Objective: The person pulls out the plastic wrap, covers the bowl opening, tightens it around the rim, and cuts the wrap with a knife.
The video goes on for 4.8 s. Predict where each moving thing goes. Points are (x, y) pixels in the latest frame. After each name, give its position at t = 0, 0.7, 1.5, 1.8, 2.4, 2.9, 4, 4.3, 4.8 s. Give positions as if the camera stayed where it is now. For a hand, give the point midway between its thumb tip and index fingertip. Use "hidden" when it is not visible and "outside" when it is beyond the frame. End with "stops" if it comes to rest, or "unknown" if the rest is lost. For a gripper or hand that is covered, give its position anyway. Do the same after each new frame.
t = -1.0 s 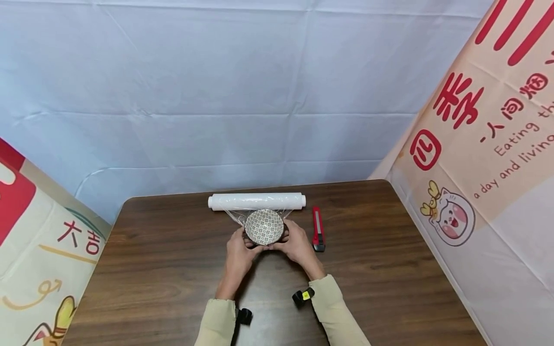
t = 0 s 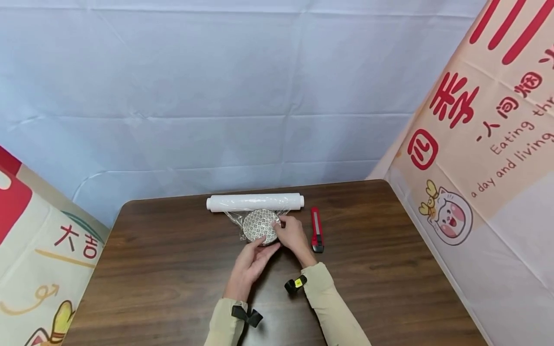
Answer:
left hand: (274, 237) (261, 229) (262, 232) (263, 235) (254, 245) (245, 236) (252, 235) (253, 237) (256, 239)
right hand: (279, 220) (280, 220) (281, 223) (281, 227) (282, 233) (285, 228) (281, 228) (283, 228) (309, 202)

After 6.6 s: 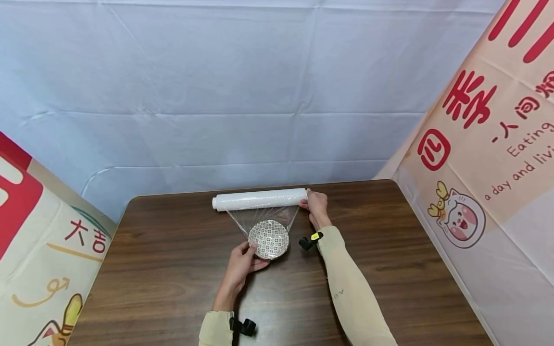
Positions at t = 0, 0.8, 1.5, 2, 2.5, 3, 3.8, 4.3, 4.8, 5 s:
red utility knife: (325, 232) (325, 232) (325, 232) (325, 232) (325, 232) (325, 232) (325, 227) (326, 226) (329, 214) (325, 208)
left hand: (264, 242) (263, 245) (263, 246) (264, 248) (258, 247) (248, 239) (242, 230) (237, 225) (234, 220) (233, 218)
right hand: (314, 190) (314, 190) (312, 188) (313, 188) (322, 187) (325, 198) (328, 228) (328, 235) (326, 218) (322, 214)

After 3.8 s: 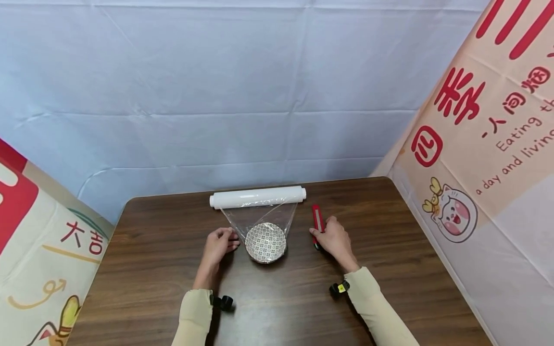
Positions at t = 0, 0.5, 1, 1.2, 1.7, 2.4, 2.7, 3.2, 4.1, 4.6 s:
red utility knife: (319, 224) (319, 223) (320, 211) (315, 205) (304, 206) (285, 208) (280, 204) (268, 198) (261, 196) (256, 198)
left hand: (240, 230) (234, 225) (231, 220) (230, 219) (230, 217) (231, 204) (233, 202) stops
right hand: (325, 226) (324, 233) (322, 216) (318, 213) (308, 214) (290, 214) (285, 213) (275, 206) (270, 204) (264, 204)

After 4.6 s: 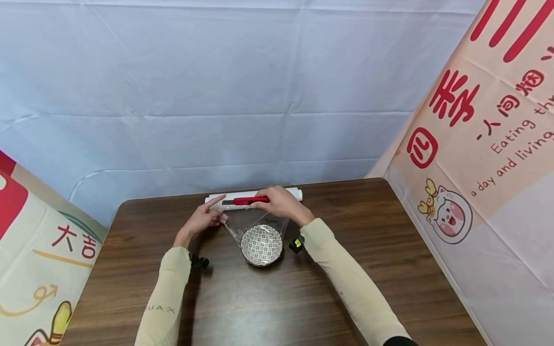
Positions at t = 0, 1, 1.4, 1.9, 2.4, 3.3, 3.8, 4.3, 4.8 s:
red utility knife: (251, 200) (236, 204) (233, 204) (231, 202) (229, 202) (230, 202) (230, 202) (241, 198) (238, 197)
right hand: (260, 206) (246, 209) (242, 210) (241, 206) (240, 206) (240, 205) (243, 204) (253, 202) (249, 200)

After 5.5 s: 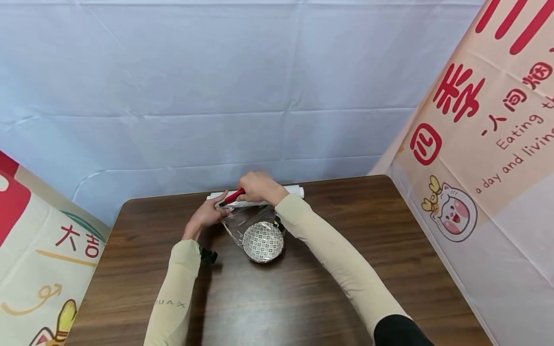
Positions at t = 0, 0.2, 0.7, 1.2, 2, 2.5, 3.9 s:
red utility knife: (236, 194) (233, 194) (230, 199) (231, 201) (238, 197) (236, 197) (302, 192)
right hand: (247, 199) (244, 198) (243, 201) (242, 200) (251, 199) (248, 198) (312, 196)

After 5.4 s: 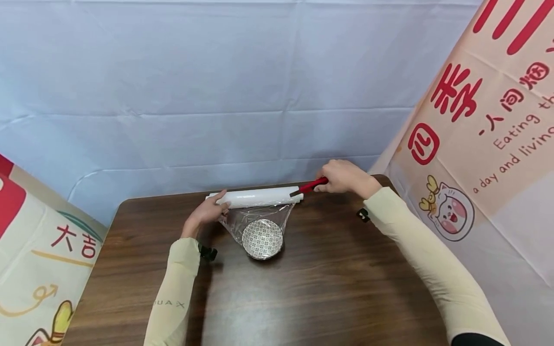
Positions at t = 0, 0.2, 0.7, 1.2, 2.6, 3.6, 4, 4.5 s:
red utility knife: (313, 185) (313, 183) (312, 180) (308, 184) (310, 186) (331, 186) (336, 195) (339, 201)
left hand: (235, 195) (238, 192) (284, 189) (291, 193) (292, 195) (291, 192) (287, 189) (270, 193)
right hand: (324, 189) (325, 187) (324, 185) (320, 190) (319, 190) (341, 193) (345, 201) (346, 206)

